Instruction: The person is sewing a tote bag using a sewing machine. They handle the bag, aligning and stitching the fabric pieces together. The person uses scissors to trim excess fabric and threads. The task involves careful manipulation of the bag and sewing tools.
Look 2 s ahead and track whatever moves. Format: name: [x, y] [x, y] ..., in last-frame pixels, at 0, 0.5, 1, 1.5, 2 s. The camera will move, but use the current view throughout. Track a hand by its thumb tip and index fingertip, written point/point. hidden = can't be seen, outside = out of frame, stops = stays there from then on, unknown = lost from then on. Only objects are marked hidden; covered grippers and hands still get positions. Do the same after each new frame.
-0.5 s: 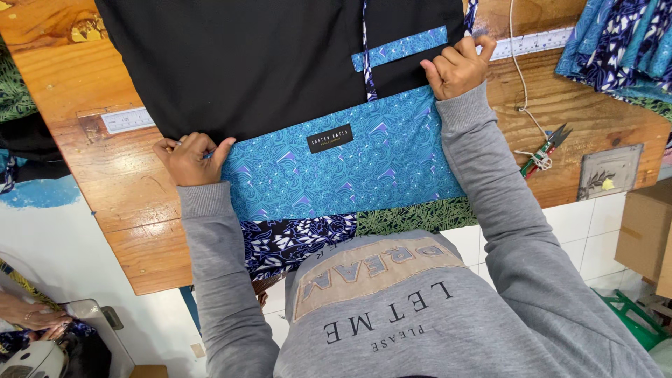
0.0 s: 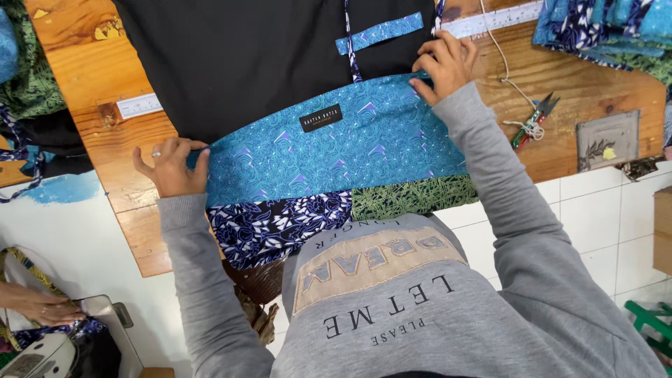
patchwork tote bag with black lining: [310, 116] [254, 5] [305, 69] [294, 74] [305, 130]
left hand: [208, 152]/[203, 151] [16, 99]/[21, 112] [240, 191]/[220, 188] [310, 176]/[322, 168] [264, 223]/[278, 217]
right hand: [415, 79]/[420, 70] outside [396, 93]/[376, 98] [313, 1]/outside [316, 117]/[316, 104]

